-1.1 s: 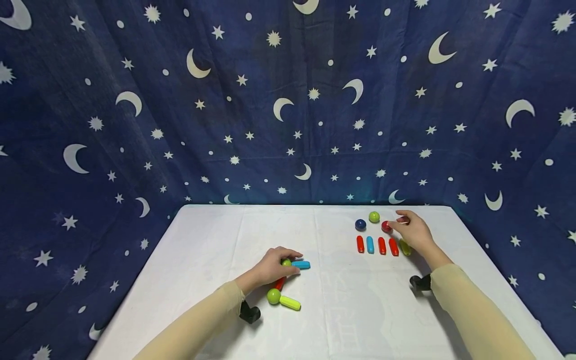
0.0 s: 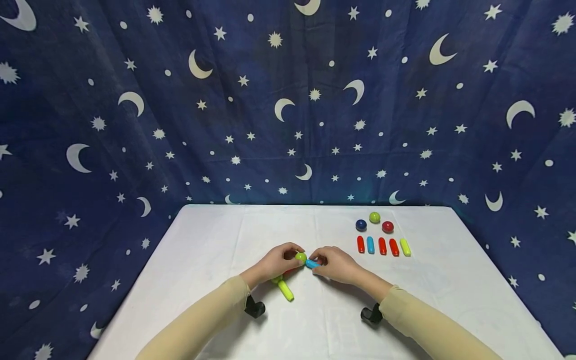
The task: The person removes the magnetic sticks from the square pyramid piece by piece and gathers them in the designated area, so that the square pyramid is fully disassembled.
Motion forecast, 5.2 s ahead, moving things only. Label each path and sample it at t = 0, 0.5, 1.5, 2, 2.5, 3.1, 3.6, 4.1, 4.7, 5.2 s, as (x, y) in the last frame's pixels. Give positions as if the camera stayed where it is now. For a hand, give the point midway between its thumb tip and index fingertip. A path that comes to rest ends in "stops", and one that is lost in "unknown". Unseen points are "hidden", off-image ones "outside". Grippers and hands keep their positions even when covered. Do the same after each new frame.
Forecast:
blue magnetic stick: (313, 265) (313, 265) (392, 228) (418, 242) stops
green magnetic ball: (301, 258) (301, 258) (301, 258) (301, 259) (301, 258) (301, 258) (301, 259) (301, 260) (307, 261) (311, 264)
green magnetic ball: (276, 280) (277, 280) (276, 280) (276, 280) (276, 279) (276, 280) (277, 279) (278, 279) (280, 268) (282, 265)
left hand: (305, 259) (305, 259) (305, 259) (305, 259) (305, 259) (305, 259) (305, 259) (300, 261) (297, 267) (300, 268)
right hand: (313, 268) (312, 268) (392, 226) (422, 241) (420, 243) (421, 245) (423, 243) (413, 223) (326, 252) (312, 267)

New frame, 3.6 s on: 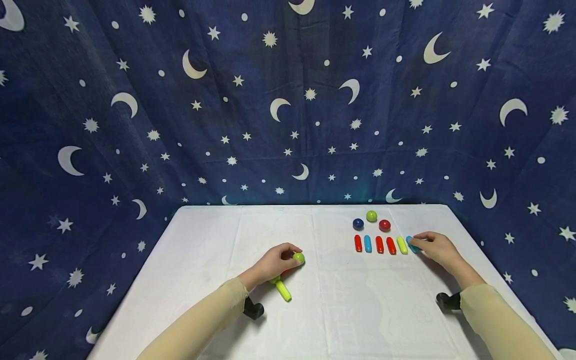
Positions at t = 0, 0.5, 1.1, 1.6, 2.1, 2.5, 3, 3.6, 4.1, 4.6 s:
green magnetic ball: (299, 259) (299, 260) (305, 261) (308, 264) (308, 264) (310, 260) (359, 222) (401, 216) (400, 224) (400, 225)
green magnetic ball: (275, 280) (275, 280) (278, 269) stops
left hand: (303, 259) (297, 261) (295, 267) stops
right hand: (419, 241) (409, 222) (324, 251) (310, 266) (309, 267) (311, 263) (362, 224) (405, 217) (405, 223) (404, 225)

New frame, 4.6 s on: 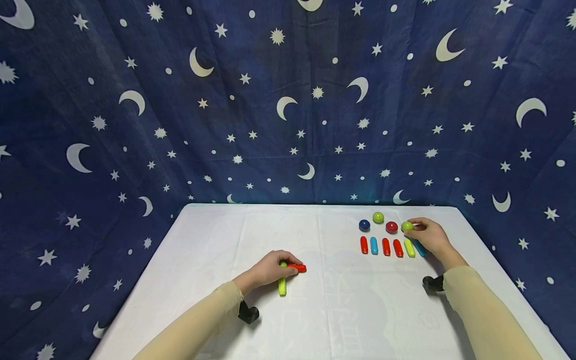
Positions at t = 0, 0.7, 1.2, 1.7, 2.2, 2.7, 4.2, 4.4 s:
red magnetic stick: (298, 268) (298, 268) (301, 267) (302, 267) (302, 267) (301, 267) (422, 227) (431, 235)
left hand: (302, 271) (301, 271) (304, 270) (297, 263) stops
right hand: (412, 228) (413, 226) (424, 219) (393, 207) (314, 261) (301, 269) (425, 225) (436, 232)

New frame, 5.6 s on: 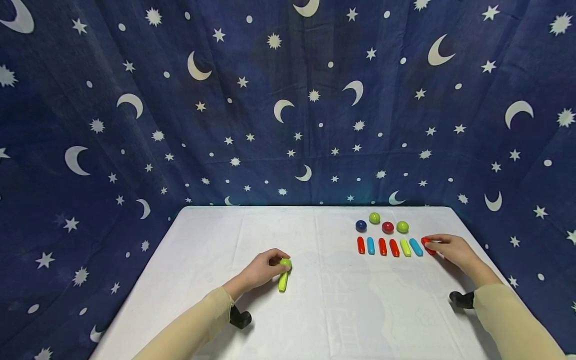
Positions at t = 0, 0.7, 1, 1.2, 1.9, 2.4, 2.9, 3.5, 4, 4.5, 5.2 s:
green magnetic ball: (285, 264) (297, 266) (308, 271) (307, 272) (308, 272) (310, 271) (357, 237) (418, 217) (419, 225) stops
yellow-green magnetic stick: (284, 281) (286, 280) (294, 281) stops
left hand: (291, 264) (301, 264) (308, 266) (301, 271) (299, 278) stops
right hand: (432, 243) (438, 222) (398, 223) (355, 241) (309, 274) (311, 274) (359, 238) (424, 217) (426, 224) stops

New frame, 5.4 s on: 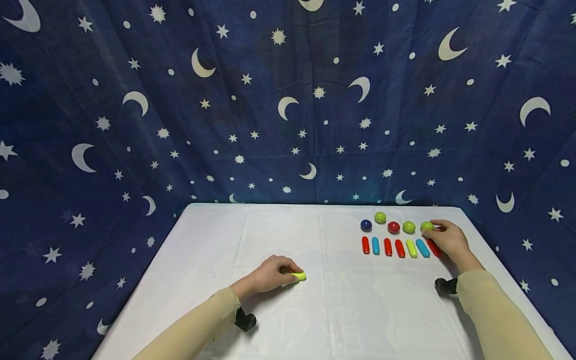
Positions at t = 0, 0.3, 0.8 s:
right hand: (434, 228) (440, 224) (440, 217)

